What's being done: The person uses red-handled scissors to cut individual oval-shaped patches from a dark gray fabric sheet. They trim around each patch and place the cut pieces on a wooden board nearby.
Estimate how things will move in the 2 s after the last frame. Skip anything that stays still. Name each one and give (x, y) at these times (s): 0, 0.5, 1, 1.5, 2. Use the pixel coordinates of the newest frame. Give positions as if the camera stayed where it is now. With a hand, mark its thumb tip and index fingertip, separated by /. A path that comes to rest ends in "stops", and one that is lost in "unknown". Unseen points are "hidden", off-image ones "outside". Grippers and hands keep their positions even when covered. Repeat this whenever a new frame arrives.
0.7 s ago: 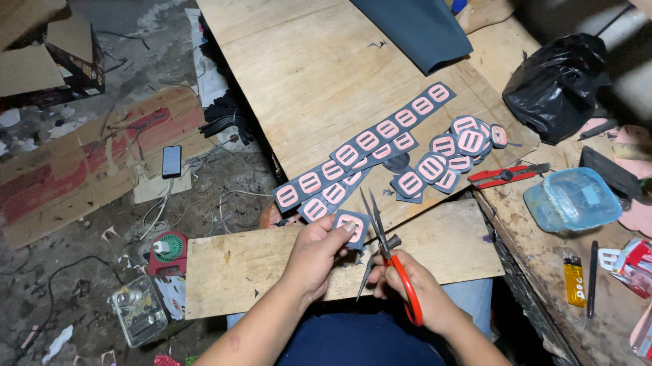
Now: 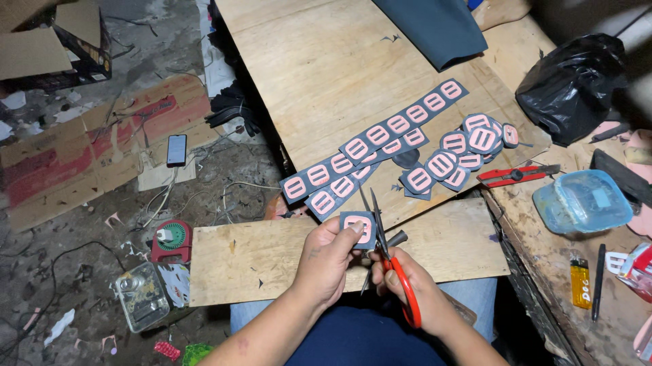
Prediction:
red-handled scissors: (388, 258) (393, 262) (402, 258) (389, 263) (391, 264)
gray fabric piece with pink oval patch: (358, 230) (353, 230) (345, 233) (352, 240) (349, 240)
left hand: (359, 227)/(370, 230) (356, 227)/(367, 228) (351, 233)/(351, 225) (360, 242)/(364, 238) (356, 241)/(362, 238)
right hand: (388, 273)/(371, 260) (394, 275)/(382, 273) (400, 276)/(389, 270) (386, 281)/(376, 267) (389, 281)/(379, 269)

